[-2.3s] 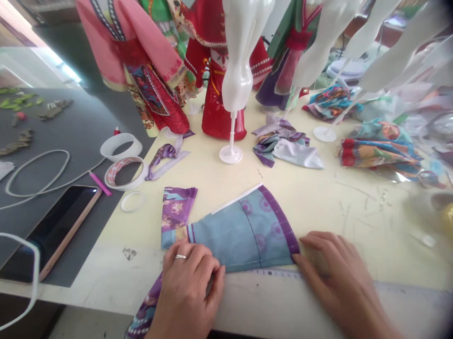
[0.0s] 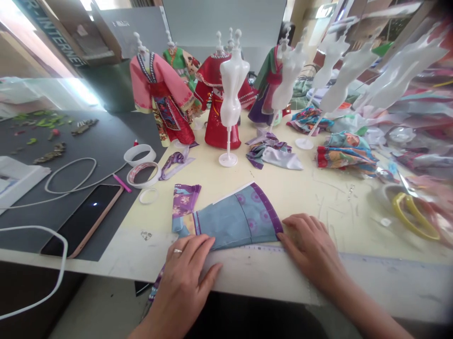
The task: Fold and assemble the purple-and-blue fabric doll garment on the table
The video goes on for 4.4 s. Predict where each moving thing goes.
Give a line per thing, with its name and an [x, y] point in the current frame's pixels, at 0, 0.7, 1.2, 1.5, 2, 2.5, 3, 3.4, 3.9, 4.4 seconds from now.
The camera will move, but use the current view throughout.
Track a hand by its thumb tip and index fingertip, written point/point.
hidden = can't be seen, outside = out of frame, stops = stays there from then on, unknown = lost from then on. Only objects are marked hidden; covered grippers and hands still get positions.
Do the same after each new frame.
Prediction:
left hand: [214, 260]/[215, 239] [213, 252]/[223, 254] [213, 253]/[223, 257] [215, 257]/[222, 266] [229, 243]/[226, 251] [230, 240]/[226, 247] stops
right hand: [283, 233]/[284, 227] [281, 233]/[282, 227] [295, 234]/[293, 231] [237, 265]/[223, 263] [234, 264]/[223, 266] [238, 262]/[226, 260] [239, 261]/[232, 268] [242, 256]/[233, 257] [242, 258]/[237, 267] [247, 256]/[236, 256]

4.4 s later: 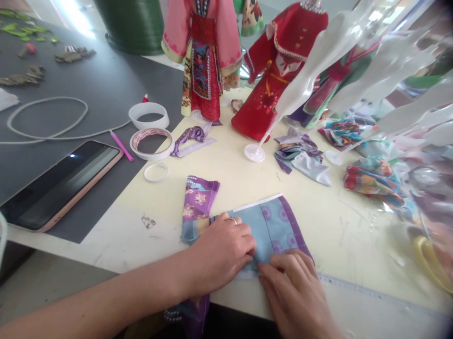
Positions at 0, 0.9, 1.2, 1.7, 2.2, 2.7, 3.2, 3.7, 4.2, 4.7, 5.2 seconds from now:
purple-and-blue doll garment: [255, 231] [246, 235] [246, 235] [245, 233] [244, 233] [245, 233] [243, 231] [249, 239] [250, 234] [247, 237] [251, 244]
left hand: [255, 252]/[249, 258] [246, 281]/[240, 280] [242, 274]/[239, 282] [243, 261]/[237, 277] [241, 260]/[237, 275] [240, 260]/[237, 273] [238, 260]/[248, 258] [234, 268]/[251, 261] [242, 306]/[251, 266] [212, 251]/[235, 252] [284, 208]/[278, 210]
right hand: [272, 275]/[259, 271] [273, 276]/[261, 281] [274, 272]/[263, 276] [267, 263]/[262, 270] [268, 260]/[261, 266] [265, 262]/[263, 262] [266, 258]/[265, 259] [306, 266]/[298, 260] [313, 267]/[306, 265] [310, 286]/[301, 288] [309, 206]/[301, 210]

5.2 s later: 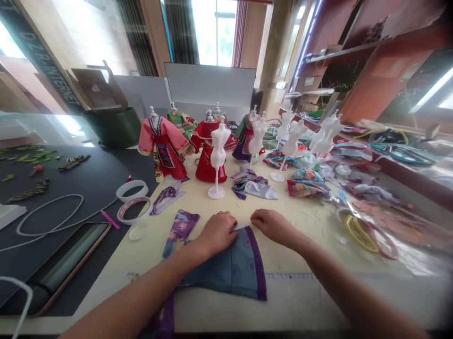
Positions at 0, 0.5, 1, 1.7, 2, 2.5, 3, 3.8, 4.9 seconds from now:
purple-and-blue doll garment: [221, 266] [226, 258] [223, 258] [221, 266] [221, 260] stops
left hand: [237, 228]/[236, 231] [237, 222]/[237, 226] [234, 235]/[238, 234] [231, 244]/[240, 243] [240, 229]/[241, 238] [240, 223]/[240, 229] [240, 226]/[241, 230] stops
right hand: [256, 220]/[253, 225] [254, 209]/[249, 219] [256, 235]/[252, 236] [253, 250]/[248, 253] [249, 229]/[248, 234] [246, 228]/[245, 231] stops

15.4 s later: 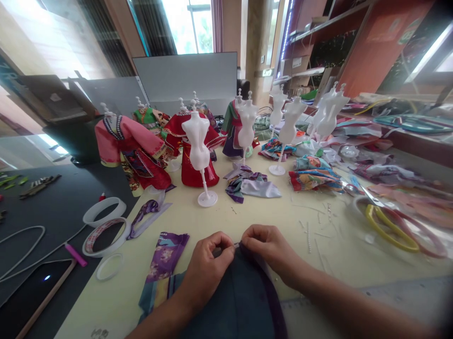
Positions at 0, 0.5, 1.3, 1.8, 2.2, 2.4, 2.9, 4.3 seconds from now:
purple-and-blue doll garment: [217, 303] [216, 303] [221, 306] [219, 304] [217, 300] [216, 300] [218, 304] [199, 308]
left hand: [235, 246]/[238, 255] [236, 245]/[237, 254] [234, 241]/[236, 260] [229, 234]/[234, 232] [240, 238]/[243, 252] [241, 242]/[242, 251] [239, 242]/[240, 252] [199, 259]/[203, 264]
right hand: [246, 242]/[246, 250] [242, 244]/[242, 250] [248, 236]/[249, 244] [247, 235]/[247, 243] [246, 237]/[246, 244] [246, 236]/[245, 246] [243, 240]/[244, 249] [253, 235]/[255, 243]

